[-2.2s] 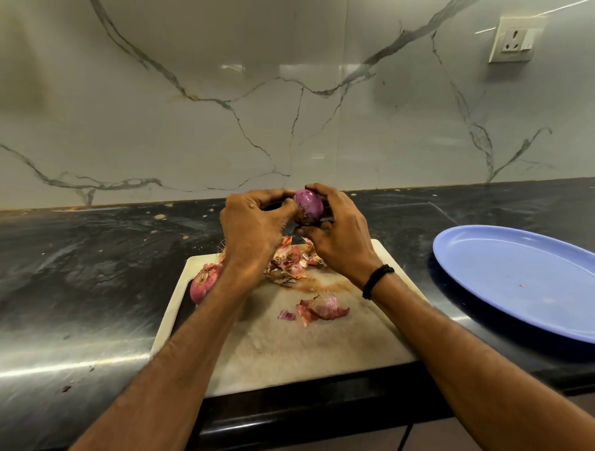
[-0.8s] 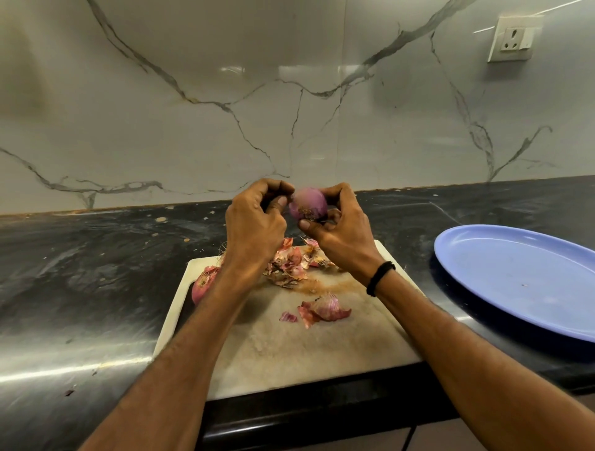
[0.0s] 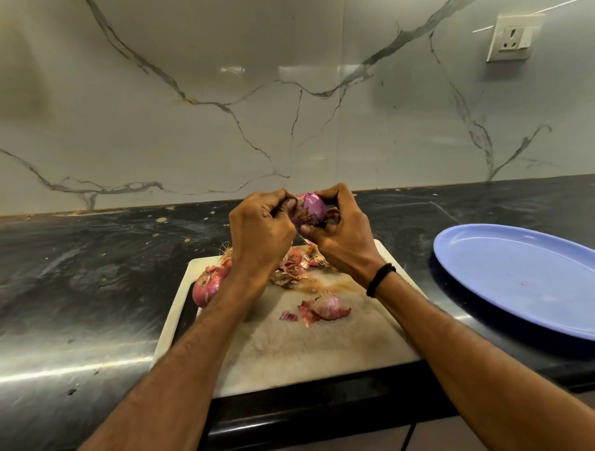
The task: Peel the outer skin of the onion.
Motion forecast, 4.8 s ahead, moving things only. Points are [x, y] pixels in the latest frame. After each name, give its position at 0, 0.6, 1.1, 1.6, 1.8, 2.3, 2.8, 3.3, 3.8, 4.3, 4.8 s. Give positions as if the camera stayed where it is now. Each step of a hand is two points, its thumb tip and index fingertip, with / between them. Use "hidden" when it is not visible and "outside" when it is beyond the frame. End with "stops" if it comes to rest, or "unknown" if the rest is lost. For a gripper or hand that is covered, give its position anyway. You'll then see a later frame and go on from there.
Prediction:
purple onion: [310, 208] [313, 206] [318, 195] [316, 197] [314, 200] [315, 203] [317, 203] [309, 207] [311, 198] [309, 204] [308, 209]
left hand: [289, 203]/[287, 192] [296, 200]/[290, 191] [299, 211]/[295, 205] [297, 201]/[293, 186] [299, 205]/[295, 195] [286, 192]/[287, 185] [303, 205]/[298, 193] [294, 203]/[288, 198] [291, 193]/[290, 184] [298, 204]/[293, 190] [288, 219]/[291, 206]
right hand: [299, 226]/[319, 200] [301, 226]/[323, 200] [307, 212]/[328, 187] [308, 211]/[321, 183] [307, 212]/[320, 186] [321, 204]/[318, 187] [328, 197]/[317, 183] [318, 200]/[312, 189] [308, 208]/[315, 183] [297, 227]/[313, 185] [296, 228]/[310, 190]

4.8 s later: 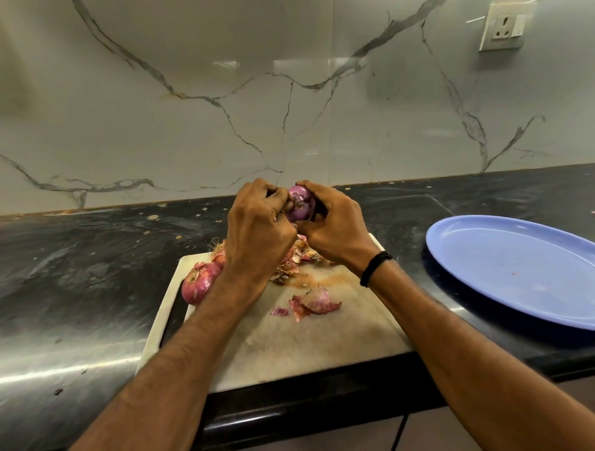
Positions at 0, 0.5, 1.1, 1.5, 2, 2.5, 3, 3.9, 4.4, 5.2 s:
purple onion: [298, 203] [296, 204] [292, 205] [288, 208] [289, 209] [285, 203] [293, 208] [287, 205] [289, 206] [293, 207]
left hand: [278, 213]/[280, 200] [275, 196]/[278, 192] [277, 194]/[289, 200] [280, 190]/[291, 194] [284, 189]/[293, 199] [273, 189]/[283, 191] [291, 195]/[290, 190] [284, 190]/[283, 185] [284, 188]/[286, 190] [287, 189]/[292, 191]
right hand: [286, 222]/[300, 183] [286, 225]/[298, 186] [293, 216]/[303, 180] [306, 201]/[302, 191] [308, 205]/[306, 204] [301, 199]/[300, 186] [312, 200]/[308, 199] [305, 198]/[303, 195] [308, 208]/[300, 204] [308, 200]/[304, 199]

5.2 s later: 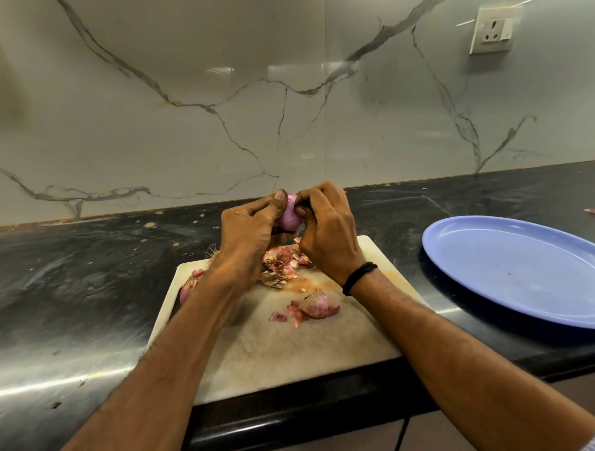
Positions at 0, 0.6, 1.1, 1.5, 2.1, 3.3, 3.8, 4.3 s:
purple onion: [289, 212] [279, 205] [286, 208] [280, 203] [285, 203] [292, 206] [282, 205] [274, 201]
left hand: [283, 194]/[288, 197] [260, 194]/[271, 198] [275, 196]/[280, 197] [264, 196]/[271, 197] [272, 193]/[279, 195] [272, 200]/[286, 196] [260, 200]/[278, 198] [253, 190]/[266, 193]
right hand: [304, 205]/[300, 205] [301, 200]/[301, 190] [310, 204]/[305, 203] [321, 199]/[318, 189] [309, 199]/[307, 198] [323, 193]/[320, 188] [325, 191]/[324, 188] [300, 203]/[300, 196]

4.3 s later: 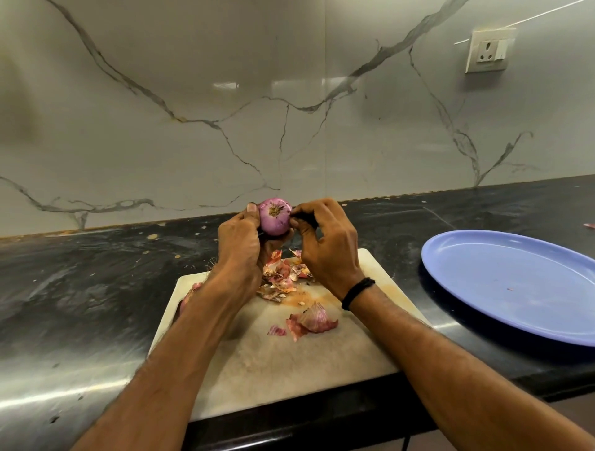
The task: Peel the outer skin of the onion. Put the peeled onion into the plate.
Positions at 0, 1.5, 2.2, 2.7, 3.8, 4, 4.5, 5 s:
purple onion: [274, 216] [296, 221] [294, 217] [296, 217] [291, 217] [286, 217] [316, 236] [405, 249]
left hand: [254, 205]/[266, 208] [283, 209]/[287, 206] [304, 232]/[268, 175] [311, 237]/[281, 188] [305, 227]/[288, 201] [302, 227]/[280, 201] [319, 258]/[303, 195] [297, 253]/[296, 198]
right hand: [300, 218]/[299, 211] [316, 212]/[309, 212] [317, 205]/[298, 211] [318, 210]/[301, 214] [341, 205]/[338, 204] [328, 210]/[326, 201] [320, 219]/[315, 233] [402, 229]/[402, 238]

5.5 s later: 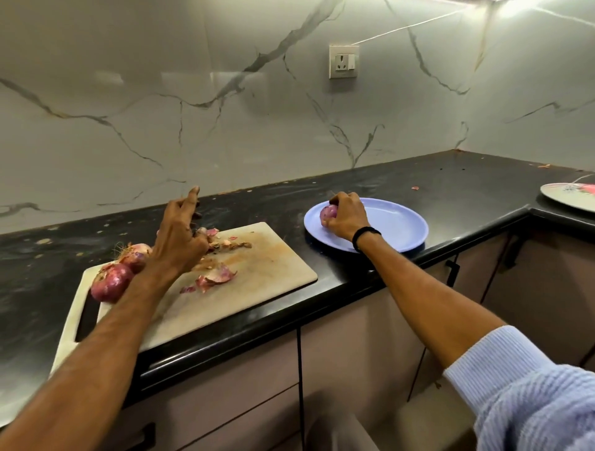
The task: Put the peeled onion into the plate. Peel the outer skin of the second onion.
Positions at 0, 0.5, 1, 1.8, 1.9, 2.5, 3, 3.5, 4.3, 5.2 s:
reddish-brown onion: [136, 257] [136, 257] [136, 257] [136, 257] [136, 257] [161, 222] [184, 207] [176, 205] [184, 207] [175, 202]
left hand: [201, 232]/[193, 185] [201, 232]/[194, 187] [196, 225]/[190, 184] [54, 196]/[93, 208] [49, 199]/[98, 212] [110, 193]/[136, 214] [164, 200]/[178, 210] [160, 198]/[171, 200] [179, 203]/[180, 196] [165, 197]/[174, 193]
right hand: [326, 217]/[333, 206] [316, 222]/[331, 220] [347, 178]/[336, 203] [182, 234]/[178, 219] [152, 249]/[149, 227] [156, 237]/[160, 209] [173, 219]/[187, 192] [190, 200]/[189, 191] [199, 196]/[196, 197] [181, 203]/[180, 181]

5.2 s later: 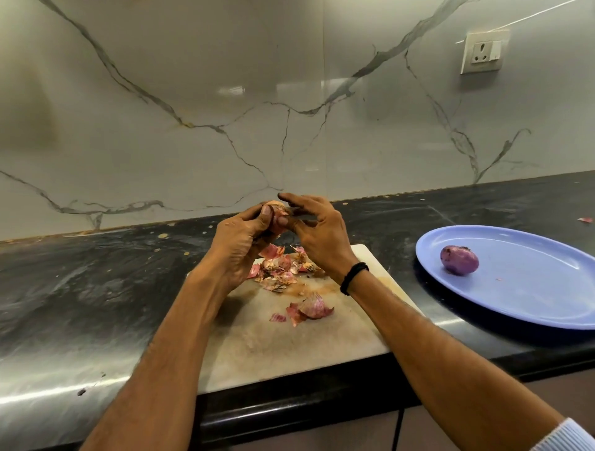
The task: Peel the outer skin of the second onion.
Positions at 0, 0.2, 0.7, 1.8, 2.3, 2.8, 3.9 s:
reddish-brown onion: [276, 217] [279, 220] [288, 222] [280, 222] [274, 221] [277, 226] [276, 219]
left hand: [267, 211]/[275, 206] [271, 210]/[278, 208] [285, 218]/[288, 209] [271, 215]/[281, 207] [265, 215]/[273, 204] [280, 219]/[283, 209] [268, 213]/[278, 207]
right hand: [282, 219]/[284, 195] [287, 216]/[285, 202] [306, 210]/[297, 209] [300, 217]/[293, 217] [300, 221]/[295, 200] [290, 218]/[289, 211] [291, 207]/[288, 199]

